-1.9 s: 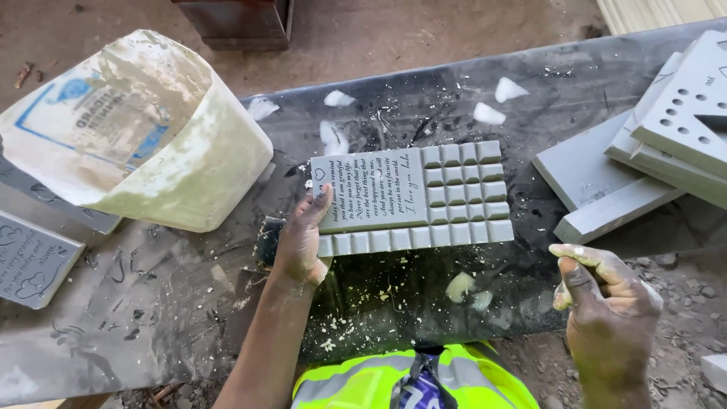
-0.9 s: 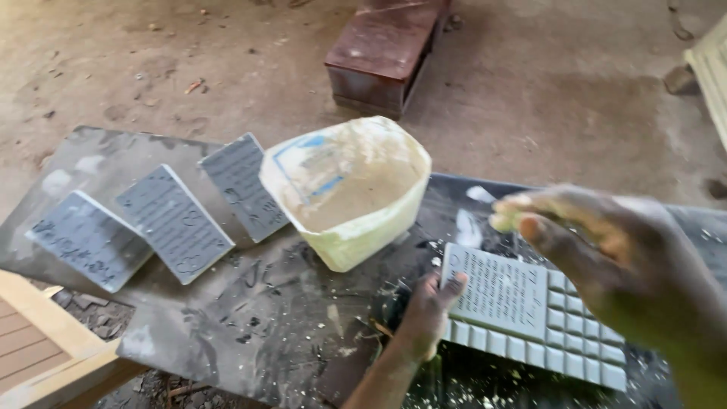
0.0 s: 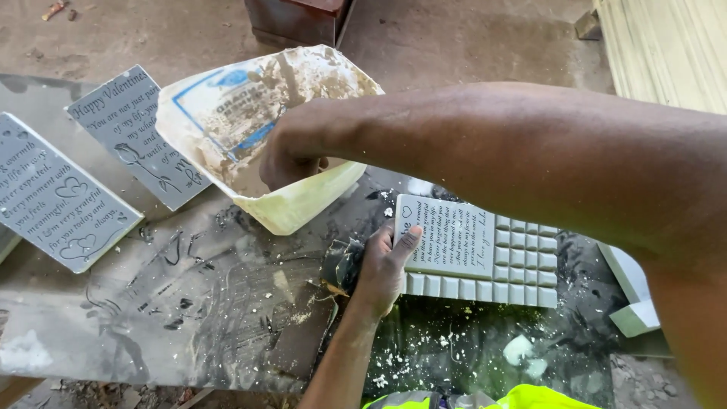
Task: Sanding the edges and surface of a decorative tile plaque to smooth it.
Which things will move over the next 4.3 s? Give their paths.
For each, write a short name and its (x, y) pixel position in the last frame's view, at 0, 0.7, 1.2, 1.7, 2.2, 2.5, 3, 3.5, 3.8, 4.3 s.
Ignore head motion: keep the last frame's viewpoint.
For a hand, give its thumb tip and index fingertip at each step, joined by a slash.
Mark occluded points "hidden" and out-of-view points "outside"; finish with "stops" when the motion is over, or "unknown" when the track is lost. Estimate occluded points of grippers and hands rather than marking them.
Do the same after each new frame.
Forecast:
grey chocolate-bar style plaque with engraved text: (477, 251) (472, 255) (466, 252) stops
small lump of pale filler putty: hidden hidden (512, 208) (491, 211) (487, 209) (489, 211) (494, 216) (488, 211) (494, 211) (490, 222)
left hand: (407, 230)/(409, 236) (411, 225)/(414, 227) (394, 234)/(390, 233) (402, 229)/(394, 231) (401, 228)/(389, 232) (409, 228)/(373, 223) (401, 232)/(391, 233) (400, 231)/(389, 233) (398, 234)/(386, 237) (405, 232)/(396, 236)

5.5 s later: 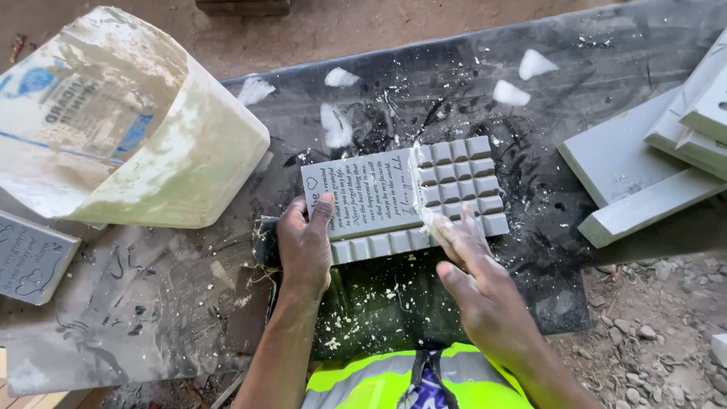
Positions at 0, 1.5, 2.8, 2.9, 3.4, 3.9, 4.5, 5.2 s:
left hand: (329, 197)/(311, 191) (327, 196)/(304, 192) (329, 195)/(323, 187) (328, 196)/(324, 188) (327, 195)/(320, 188) (328, 195)/(321, 189) (322, 193)/(323, 200) (326, 193)/(328, 198)
right hand: (442, 266)/(437, 216) (450, 256)/(434, 224) (441, 283)/(426, 242) (437, 308)/(424, 257) (432, 276)/(439, 237) (442, 257)/(440, 215) (425, 214)/(419, 179) (425, 206)/(424, 168)

